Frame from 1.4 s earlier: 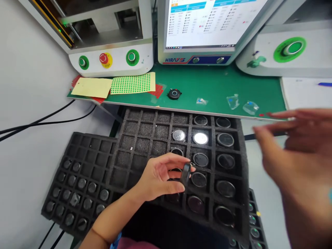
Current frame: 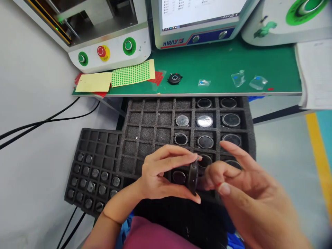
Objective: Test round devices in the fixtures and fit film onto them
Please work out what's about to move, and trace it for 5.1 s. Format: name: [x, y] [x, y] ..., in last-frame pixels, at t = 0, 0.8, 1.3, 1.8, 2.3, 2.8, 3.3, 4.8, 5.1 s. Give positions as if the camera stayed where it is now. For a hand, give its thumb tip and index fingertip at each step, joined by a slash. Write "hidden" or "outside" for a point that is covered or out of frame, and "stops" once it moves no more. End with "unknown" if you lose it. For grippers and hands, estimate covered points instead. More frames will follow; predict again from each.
round black watch case: [193, 177] [201, 184] [201, 182] [196, 183] [193, 178] [198, 197] [205, 195] [195, 193] [193, 197]
small red sticker: hidden hidden [209, 188] [203, 187] [203, 183] [203, 180] [203, 177] [193, 173] hidden
left hand: [204, 211]/[201, 157] [203, 201]/[217, 168] [204, 200]/[220, 167] [205, 214]/[216, 166] [193, 165]/[201, 174] [194, 177]/[205, 187] [191, 174]/[214, 196] [179, 169]/[200, 198] [179, 174]/[200, 212]
right hand: [215, 176]/[220, 142] [203, 185]/[209, 147] [202, 185]/[207, 151] [200, 183]/[197, 149] [196, 196]/[219, 176] [197, 211]/[221, 194] [202, 212]/[236, 178] unknown

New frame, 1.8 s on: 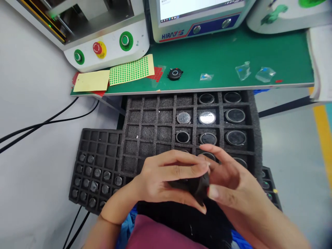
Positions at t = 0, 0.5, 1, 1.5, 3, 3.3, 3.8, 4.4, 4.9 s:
round black watch case: [200, 187] [196, 181] [203, 202] [210, 201] [198, 197] [196, 203] hidden hidden hidden
small red sticker: [208, 190] [208, 187] [207, 184] [207, 181] [196, 175] hidden hidden hidden hidden
left hand: [210, 219]/[222, 170] [196, 167]/[205, 175] [197, 180]/[209, 189] [195, 177]/[220, 199] [181, 171]/[204, 201] [181, 177]/[205, 217] unknown
right hand: [205, 187]/[200, 149] [200, 199]/[226, 180] [202, 217]/[229, 202] [208, 220]/[246, 183] unknown

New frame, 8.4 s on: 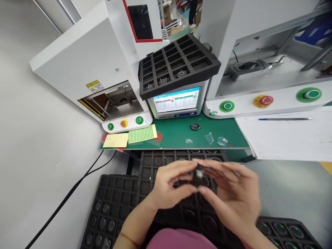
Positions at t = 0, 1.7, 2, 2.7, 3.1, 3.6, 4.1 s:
round black watch case: [195, 127] [195, 127] [195, 127] [198, 117] [191, 119] [193, 127] [190, 126]
round black watch case: [199, 176] [174, 132] [174, 132] [173, 122] [168, 123] [123, 102] [123, 102]
round black watch case: hidden hidden [141, 126] [149, 131] [153, 134] [158, 138] [158, 138]
round black watch case: [248, 66] [257, 62] [248, 83] [230, 125] stops
right hand: [198, 182]/[217, 164] [244, 57]/[245, 59] unknown

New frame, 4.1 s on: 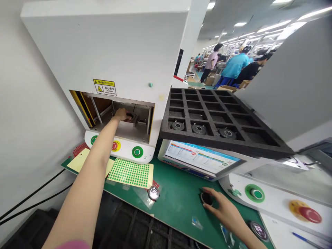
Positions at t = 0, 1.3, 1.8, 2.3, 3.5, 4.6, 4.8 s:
round black watch case: [206, 198] [297, 149] [306, 150] hidden outside hidden hidden
round black watch case: [128, 116] hidden [127, 112] [130, 112] [130, 124] hidden hidden
round black watch case: [154, 194] [154, 194] [154, 194] [154, 194] [169, 242] hidden hidden
right hand: [207, 203]/[202, 190] [295, 133]/[291, 133] [305, 126]/[295, 127] unknown

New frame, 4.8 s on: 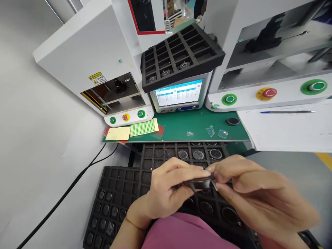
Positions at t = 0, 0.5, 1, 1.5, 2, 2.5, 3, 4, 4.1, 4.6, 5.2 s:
round black watch case: [200, 183] [198, 185] [159, 153] [155, 151] [171, 112] [188, 55] [192, 58] [204, 59] stops
round black watch case: [233, 121] [233, 121] [233, 121] [233, 121] [233, 121] [233, 121] [229, 117] [188, 171] [190, 174] [191, 178] [194, 181]
left hand: [202, 188]/[213, 174] [197, 186]/[209, 179] [163, 153]/[167, 150] [160, 149]/[159, 150] [179, 106]/[176, 112] [203, 38]/[195, 40] [206, 54]/[208, 52] [191, 175]/[192, 170] [191, 177]/[193, 172] [193, 183]/[194, 174] [194, 186]/[195, 178]
right hand: [215, 179]/[237, 194] [217, 199]/[228, 210] [209, 180]/[213, 184] [230, 131]/[232, 132] [226, 129]/[229, 128] [226, 126]/[229, 126] [226, 106]/[230, 104] [202, 176]/[206, 173] [204, 176]/[207, 176] [205, 179]/[206, 182] [205, 179]/[204, 184]

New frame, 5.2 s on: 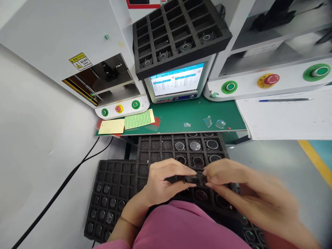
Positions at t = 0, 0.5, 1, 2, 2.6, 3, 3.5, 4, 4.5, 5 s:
round black watch case: [195, 179] [190, 176] [185, 162] [174, 158] [174, 162] stops
clear film with blue tab: [187, 124] [187, 124] [187, 124] [187, 124] [188, 131] [181, 164] [181, 161] [180, 160] [177, 161] [176, 161]
left hand: [196, 185]/[197, 177] [194, 180]/[194, 173] [184, 160]/[180, 157] [178, 156]/[177, 157] [176, 160]/[177, 161] [176, 161]/[174, 160] [177, 160]/[179, 163] [175, 160]/[181, 162] [176, 159]/[180, 162] [176, 158]/[179, 163]
right hand: [209, 178]/[209, 185] [208, 177]/[208, 182] [214, 184]/[221, 201] [201, 155]/[202, 154] [185, 129]/[184, 125] [183, 167]/[184, 176] [183, 170]/[182, 173] [183, 172]/[181, 174] [178, 173]/[180, 177] [179, 167]/[183, 172]

